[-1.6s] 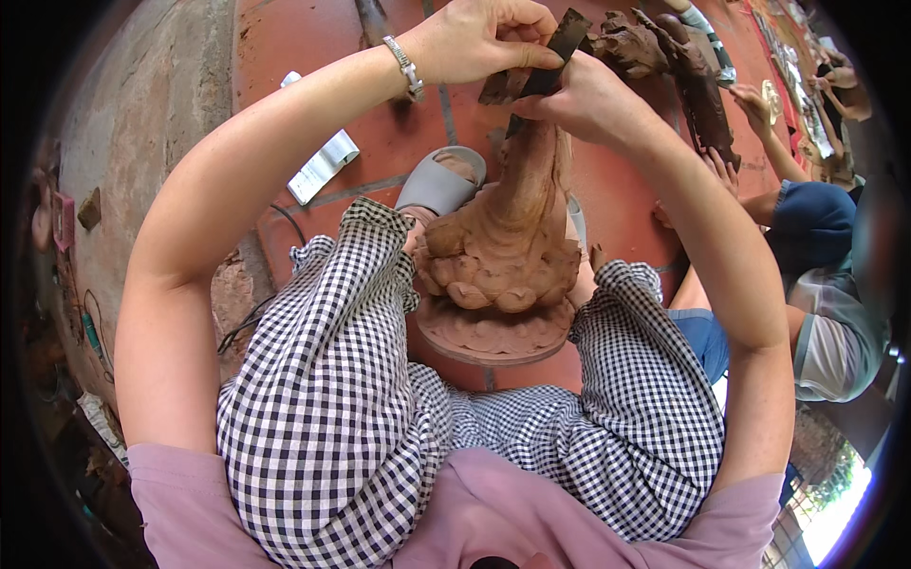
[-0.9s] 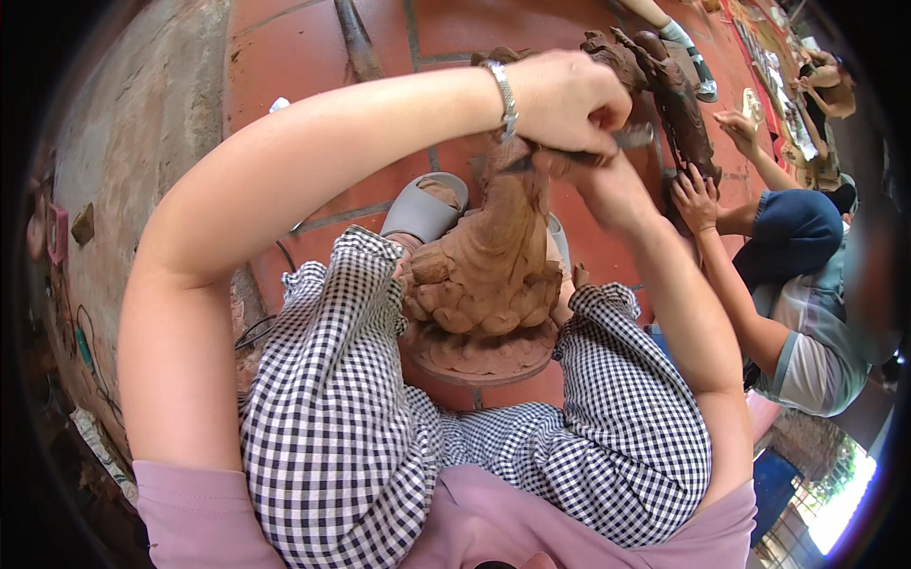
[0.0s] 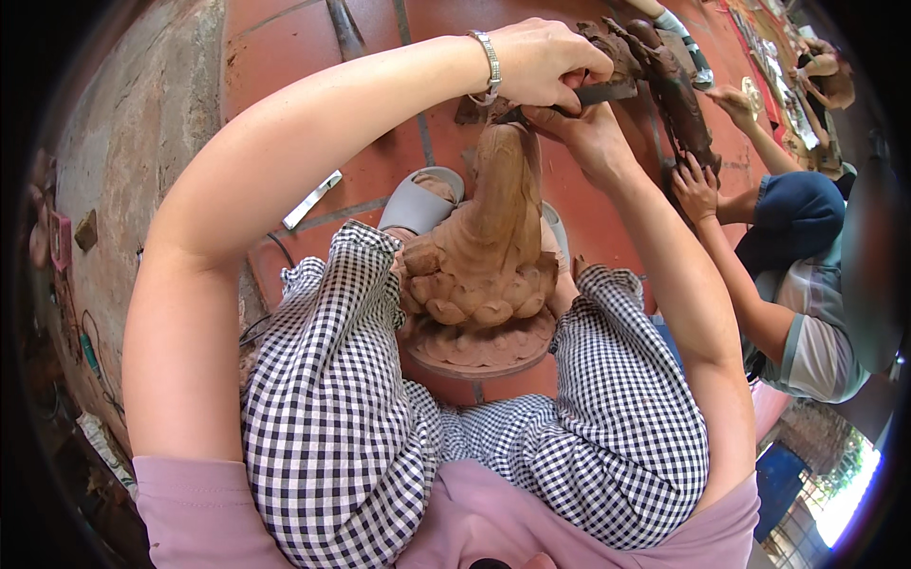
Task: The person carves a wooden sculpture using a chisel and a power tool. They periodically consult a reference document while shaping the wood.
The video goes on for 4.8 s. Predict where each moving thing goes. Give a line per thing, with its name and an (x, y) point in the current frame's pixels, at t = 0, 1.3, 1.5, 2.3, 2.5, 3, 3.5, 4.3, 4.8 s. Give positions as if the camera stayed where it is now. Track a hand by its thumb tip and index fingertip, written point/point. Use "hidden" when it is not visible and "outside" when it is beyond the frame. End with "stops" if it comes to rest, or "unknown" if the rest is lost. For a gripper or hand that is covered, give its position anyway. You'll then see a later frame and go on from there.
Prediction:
flat dark metal carving blade: (572, 100) (509, 195) (499, 216) (506, 202) (515, 176) (507, 194) (523, 149) (493, 220) (494, 222)
left hand: (571, 112)/(584, 92) (466, 200)/(461, 197) (473, 215)/(465, 210) (488, 193)/(476, 191) (490, 173)/(477, 172) (496, 188)/(484, 186) (486, 165)/(475, 163) (458, 229)/(451, 226) (473, 225)/(465, 220)
right hand: (524, 117)/(531, 95) (532, 216)/(543, 198) (524, 227)/(533, 217) (519, 203)/(538, 202) (526, 183)/(546, 185) (521, 193)/(538, 193) (528, 175)/(545, 177) (509, 233)/(529, 226) (509, 226)/(530, 219)

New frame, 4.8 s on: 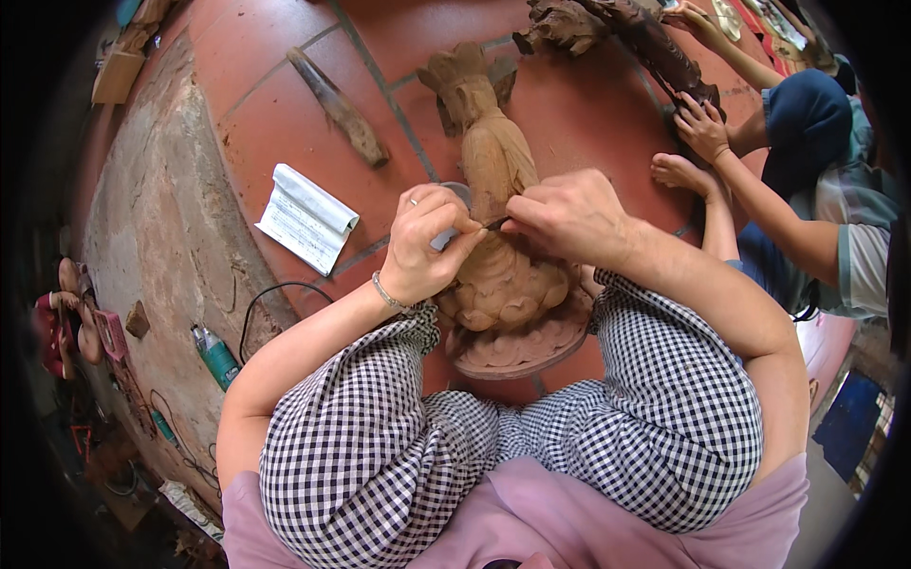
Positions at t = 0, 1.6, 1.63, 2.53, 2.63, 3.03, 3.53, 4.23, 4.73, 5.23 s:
flat dark metal carving blade: (495, 222) (502, 156) (500, 144) (505, 199) (502, 207) (504, 198) (501, 147) (502, 158) (496, 131) (492, 176)
left hand: (477, 231)/(467, 228) (486, 166)/(475, 165) (484, 157)/(473, 156) (474, 216)/(468, 210) (477, 211)/(472, 205) (492, 177)/(488, 176) (484, 162)/(476, 159) (485, 157)/(475, 154) (475, 156)/(467, 154) (470, 157)/(467, 155)
right hand: (512, 222)/(530, 209) (507, 167)/(526, 158) (507, 159)/(528, 150) (518, 212)/(537, 201) (517, 210)/(536, 199) (510, 186)/(533, 178) (516, 163)/(527, 150) (510, 167)/(529, 160) (510, 154)/(527, 146) (504, 159)/(520, 149)

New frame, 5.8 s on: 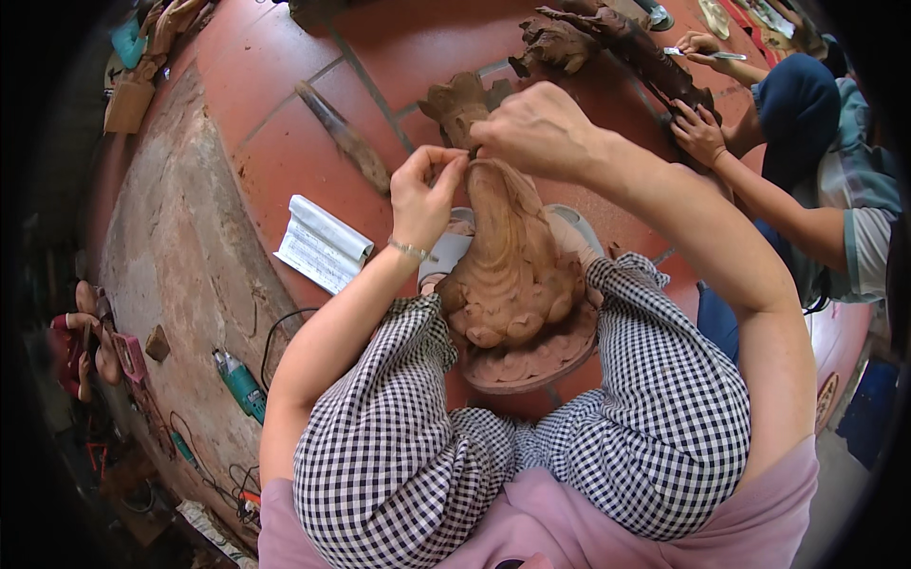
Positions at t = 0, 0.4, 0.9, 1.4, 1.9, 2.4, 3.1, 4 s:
flat dark metal carving blade: (474, 152) (491, 167) (498, 217) (493, 153) (553, 157) (548, 178) (548, 200) (531, 143)
left hand: (459, 171)/(461, 172) (474, 178)/(471, 170) (477, 204)/(473, 197) (468, 152)/(468, 148) (489, 205)/(464, 177) (466, 204)/(464, 182) (516, 293)/(464, 184) unknown
right hand: (491, 161)/(501, 147) (505, 185)/(525, 180) (511, 217)/(528, 210) (504, 164)/(522, 157) (563, 116)/(545, 138) (536, 175)/(526, 173) (507, 232)/(514, 207) (495, 195)/(510, 187)

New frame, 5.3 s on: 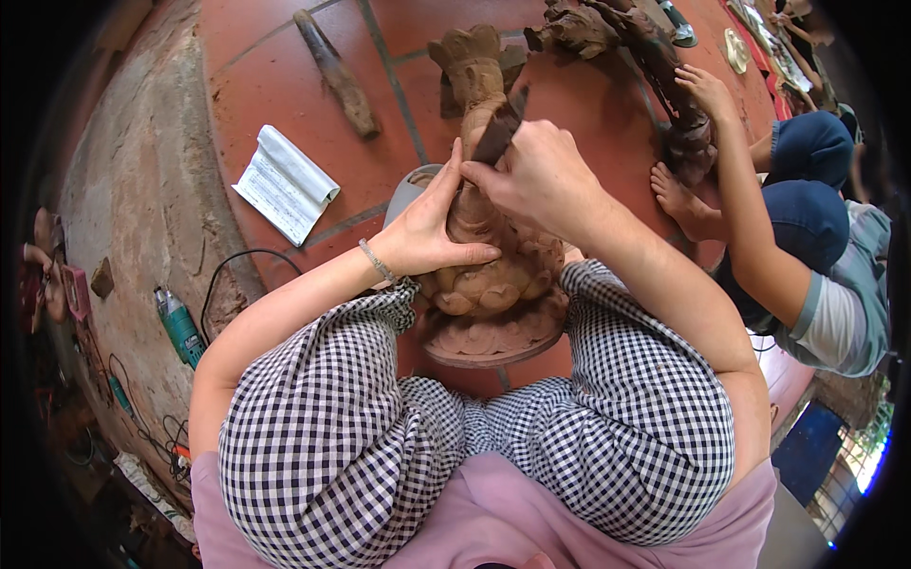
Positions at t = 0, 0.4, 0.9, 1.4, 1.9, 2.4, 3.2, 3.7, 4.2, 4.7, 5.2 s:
flat dark metal carving blade: (497, 132) (487, 116) (525, 64) (548, 73) (535, 101) (553, 112) (564, 121) (543, 161) (545, 163) (549, 104) (543, 85)
light brown wooden statue on a lotus base: (488, 216) (489, 218) (502, 213) (501, 211) (503, 215) (504, 217) (507, 217) (501, 217) stops
left hand: (493, 261)/(457, 138) (494, 260)/(459, 142) (511, 249)/(469, 136) (511, 254)/(464, 138) (509, 256)/(466, 138) (503, 254)/(463, 140) (505, 255)/(465, 140) (507, 254)/(473, 136) (510, 254)/(470, 134) (512, 256)/(466, 135) (520, 250)/(462, 138)
right hand: (480, 151)/(492, 143) (478, 145)/(490, 132) (491, 112)/(500, 105) (503, 94)/(509, 100) (502, 134)/(504, 121) (515, 141)/(516, 139) (522, 163)/(515, 156) (518, 197)/(510, 175) (531, 188)/(519, 176) (523, 166)/(508, 150) (500, 135)/(497, 123)

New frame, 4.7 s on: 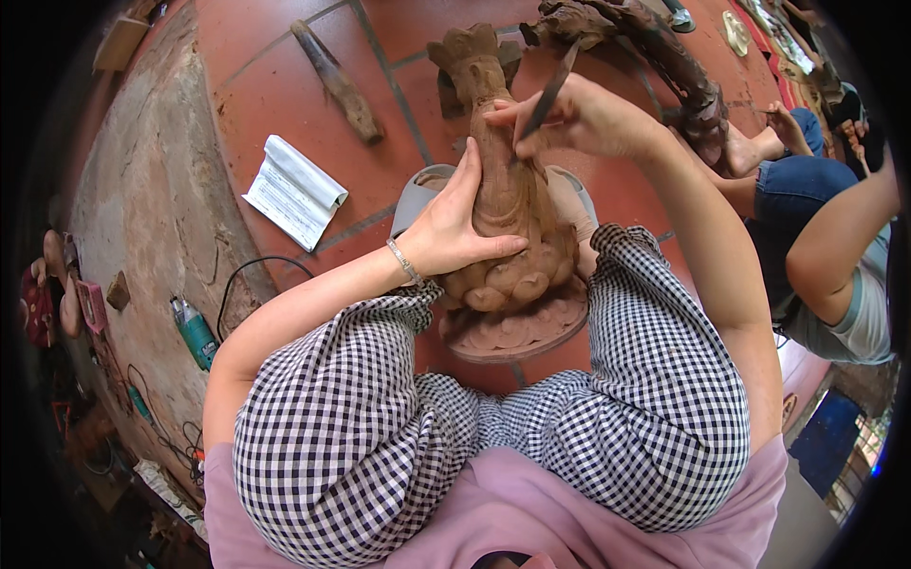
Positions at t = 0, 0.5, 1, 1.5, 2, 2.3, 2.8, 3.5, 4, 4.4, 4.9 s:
flat dark metal carving blade: (547, 98) (539, 80) (499, 120) (491, 115) (461, 59) (463, 112) (488, 59) (593, 95) (530, 67) (512, 62) (520, 82)
left hand: (520, 250)/(468, 134) (528, 245)/(465, 137) (540, 244)/(468, 140) stops
right hand: (525, 161)/(509, 146) (500, 132)/(497, 120) (497, 133)/(501, 119) (494, 140)/(507, 122) (482, 111)/(498, 95) (479, 145)/(501, 124) (484, 104)/(499, 90) (543, 123)/(549, 119) (502, 128)/(502, 114) (493, 118)/(494, 102) (505, 126)/(511, 112)

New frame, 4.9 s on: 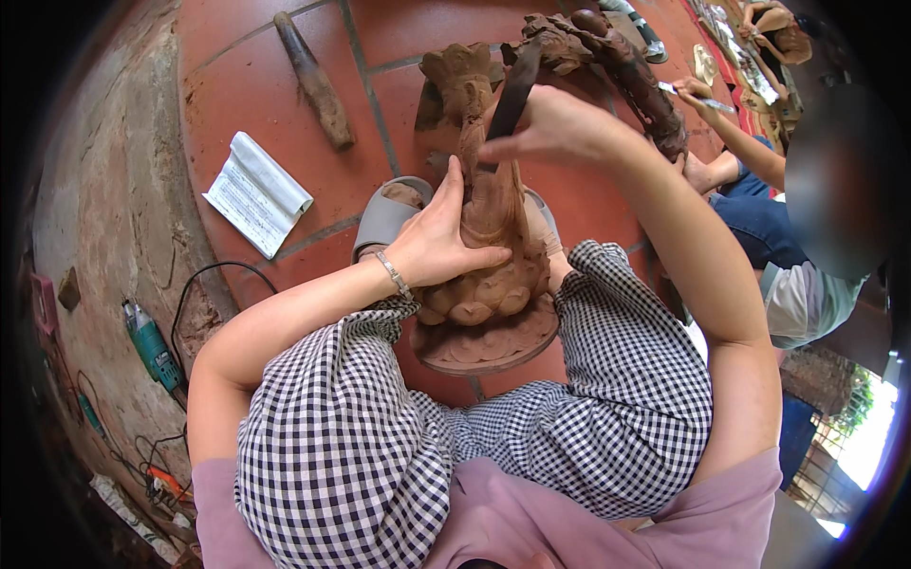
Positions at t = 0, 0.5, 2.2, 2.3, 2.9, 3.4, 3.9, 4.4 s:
flat dark metal carving blade: (510, 104) (534, 91) (543, 102) (545, 107) (509, 98) (496, 92) (458, 90) (469, 73)
left hand: (504, 256)/(449, 154) (500, 256)/(448, 155) (464, 261)/(432, 157) (462, 262)/(433, 157) (451, 266)/(431, 169) (435, 187)/(423, 125) (473, 94)/(464, 86) (470, 93)/(473, 76)
right hand: (490, 145)/(496, 131) (498, 130)/(504, 122) (494, 118)/(493, 123) (495, 123)/(493, 126) (469, 147)/(464, 135) (467, 143)/(460, 129) (453, 150)/(446, 123) (456, 148)/(449, 127)

